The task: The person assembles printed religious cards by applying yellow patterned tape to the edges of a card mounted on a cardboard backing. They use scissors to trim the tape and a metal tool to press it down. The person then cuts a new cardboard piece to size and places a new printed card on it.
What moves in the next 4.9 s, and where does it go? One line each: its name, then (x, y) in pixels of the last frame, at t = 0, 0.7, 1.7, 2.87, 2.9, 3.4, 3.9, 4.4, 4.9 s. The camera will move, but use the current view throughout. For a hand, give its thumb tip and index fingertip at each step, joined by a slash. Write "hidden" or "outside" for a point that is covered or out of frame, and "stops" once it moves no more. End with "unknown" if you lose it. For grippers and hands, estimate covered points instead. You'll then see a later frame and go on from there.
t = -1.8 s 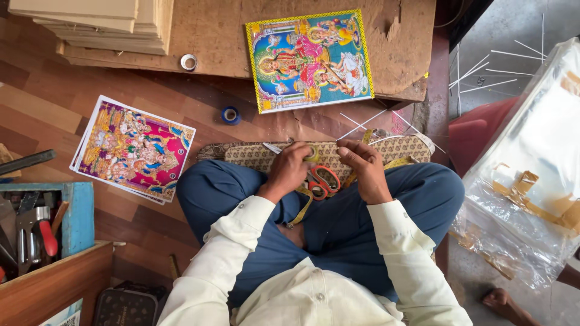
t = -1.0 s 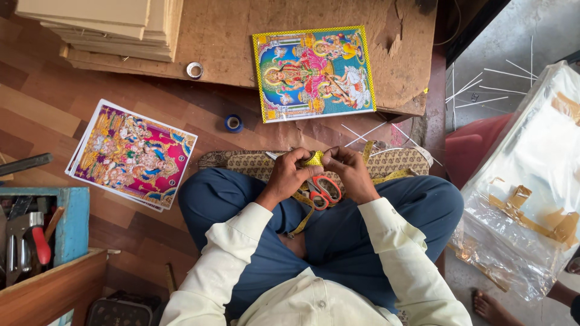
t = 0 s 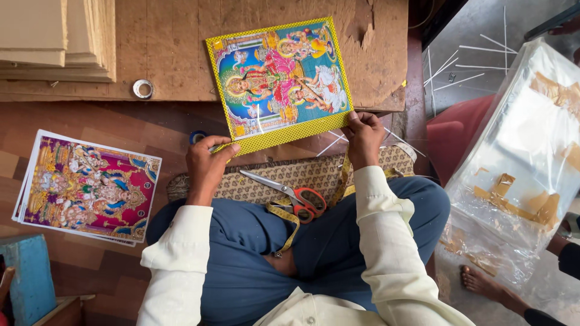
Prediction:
yellow patterned tape roll: (220, 149) (222, 148) (225, 144) (230, 149) (230, 149) (235, 148) (237, 148) (237, 149) (243, 143)
orange-handled scissors: (290, 193) (290, 193) (290, 193) (290, 193) (290, 193) (290, 193) (287, 189) (285, 191) (278, 188)
left hand: (235, 146)/(228, 142) (237, 144)/(230, 142) (239, 139)/(231, 139) (235, 137)/(235, 138) (235, 137)/(235, 138) (239, 135)/(240, 137) (244, 134)/(246, 130) (248, 129)/(245, 129) (250, 128)/(250, 127)
right hand: (354, 111)/(355, 116) (355, 112)/(355, 116) (353, 108)/(355, 105) (357, 105)/(356, 106) (357, 104)/(356, 106) (263, 130)/(284, 124) (301, 208)/(305, 194) (294, 214)/(306, 194) (278, 200)/(272, 193)

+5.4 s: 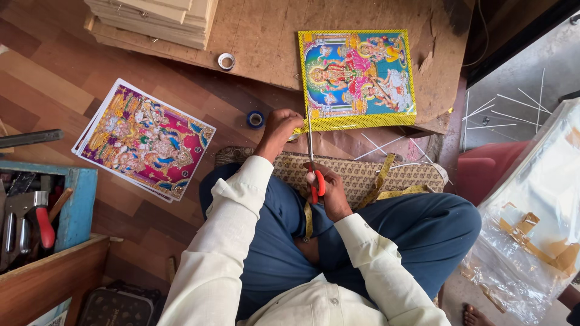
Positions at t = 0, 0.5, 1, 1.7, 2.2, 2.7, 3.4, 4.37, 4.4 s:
blue deity card with yellow taped border: (357, 79) (357, 79) (357, 79) (409, 79) (338, 133) (354, 132) (349, 136) (354, 141) (353, 141)
yellow patterned tape roll: (293, 134) (291, 125) (270, 68) (265, 72) stops
orange-handled scissors: (312, 163) (312, 169) (319, 184) stops
left hand: (301, 121)/(303, 122) (294, 111)/(298, 111) (275, 78)/(260, 39) (329, 94)/(308, 58) (298, 125)/(297, 110) (299, 112)/(298, 110) (296, 115)/(295, 123) (365, 129)/(351, 129) (365, 129)/(350, 129)
right hand: (309, 174)/(306, 166) (305, 183)/(306, 170) (357, 154)/(363, 142) (410, 127)/(415, 110) (366, 132)/(364, 117) (411, 128)/(406, 126) (413, 131)/(411, 134) stops

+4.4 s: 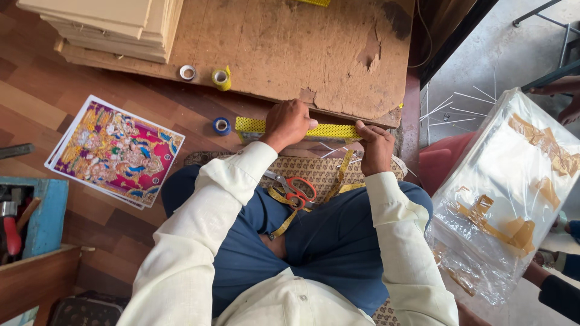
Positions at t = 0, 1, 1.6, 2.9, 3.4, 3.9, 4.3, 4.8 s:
blue deity card with yellow taped border: (304, 134) (295, 137) (291, 137) (298, 131) (299, 133) (301, 126) (316, 145) (307, 151)
left hand: (317, 124)/(303, 125) (245, 116)/(234, 132) (250, 120)/(246, 124) (260, 127)/(258, 126) (262, 125)/(242, 111) (251, 105)/(249, 97) (248, 60)/(253, 77) (223, 89)/(232, 93)
right hand: (361, 124)/(358, 128) (310, 148)/(310, 135) (297, 150)/(299, 137) (345, 133)/(345, 126) (342, 124)/(360, 119) (373, 105)/(359, 106) (413, 102)/(395, 101) (371, 146)/(382, 136)

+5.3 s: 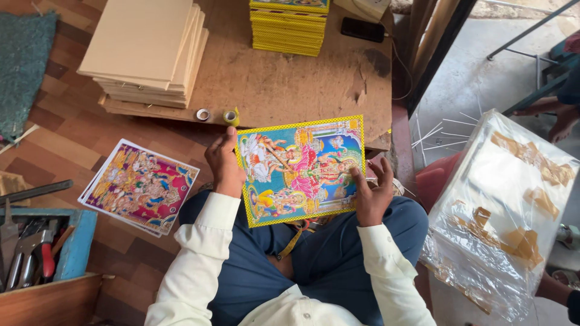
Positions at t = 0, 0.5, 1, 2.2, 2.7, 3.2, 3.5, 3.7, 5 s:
blue deity card with yellow taped border: (302, 170) (303, 174) (297, 153) outside outside outside outside outside hidden
plain beige cardboard sheet: (138, 38) (138, 38) (138, 38) (138, 38) (138, 38) (142, 45) (142, 48) (136, 47) (311, 122)
left hand: (230, 128)/(237, 132) (228, 127)/(234, 132) (236, 91)/(238, 75) (270, 11)/outside (192, 81)/(155, 58) (170, 95)/(154, 83) (157, 91)/(153, 94) (154, 86)/(145, 85) (277, 147)/(277, 143)
right hand: (357, 168)/(373, 158) (361, 182)/(355, 180) (349, 190)/(327, 185) (320, 19)/(327, 1) (309, 180)/(308, 169) (310, 170)/(312, 162) (310, 169)/(312, 161) (311, 169)/(313, 161) (372, 137)/(353, 136)

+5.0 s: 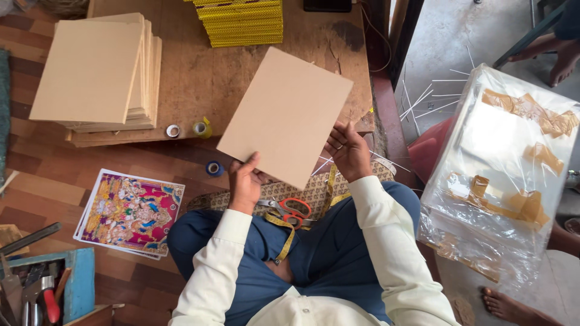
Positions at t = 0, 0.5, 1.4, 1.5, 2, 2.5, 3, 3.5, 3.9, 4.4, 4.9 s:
orange-handled scissors: (280, 206) (280, 206) (280, 206) (280, 206) (276, 205) (290, 235) (307, 210) (291, 214) (294, 216) (283, 209) (283, 206)
plain beige cardboard sheet: (285, 118) (287, 118) (249, 159) (256, 159) (259, 152) (210, 172) (206, 176) (204, 179) (207, 178) (214, 174) (219, 178)
left hand: (254, 153)/(255, 147) (263, 156)/(262, 149) (230, 149)/(210, 120) (229, 148)/(209, 129) (249, 140)/(225, 123) (174, 164)/(152, 153) (187, 168)/(156, 148) (186, 170)/(154, 148) (189, 168)/(160, 147) (199, 168)/(167, 146) (204, 168)/(170, 145)
right hand: (354, 122)/(334, 123) (325, 142)/(320, 143) (297, 199)/(295, 187) (308, 193)/(319, 184) (289, 217)/(291, 203) (303, 245)/(291, 245) (312, 253)/(310, 201) (296, 257)/(293, 208) (299, 243)/(297, 212) (288, 247)/(287, 202) (283, 240)/(287, 202)

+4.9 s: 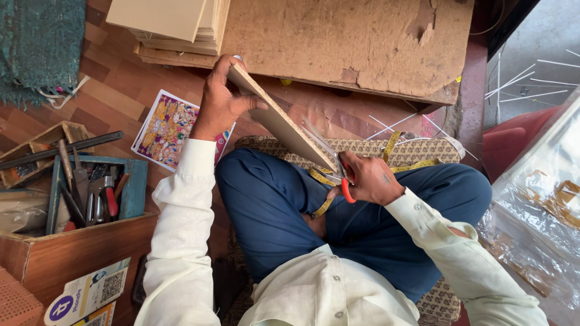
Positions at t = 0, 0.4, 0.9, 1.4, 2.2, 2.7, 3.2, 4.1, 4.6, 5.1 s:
orange-handled scissors: (337, 163) (330, 157) (325, 146) (325, 141) (319, 133) (316, 135) (321, 120) (315, 124) (375, 138) (329, 200)
left hand: (270, 105)/(242, 72) (273, 108)/(245, 73) (278, 110)/(249, 73) (279, 109)/(248, 73) (282, 110)/(254, 75) (290, 116)/(264, 78) (293, 114)/(266, 77) (296, 118)/(271, 79) (283, 105)/(260, 66) (283, 93)/(257, 60)
right hand: (330, 196)/(342, 161) (323, 188)/(335, 156) (319, 188)/(331, 143) (319, 185)/(335, 144) (312, 181)/(325, 132) (307, 162)/(323, 137) (310, 155)/(328, 114) (304, 155)/(321, 127) (355, 161)/(380, 132) (337, 223)/(339, 211)

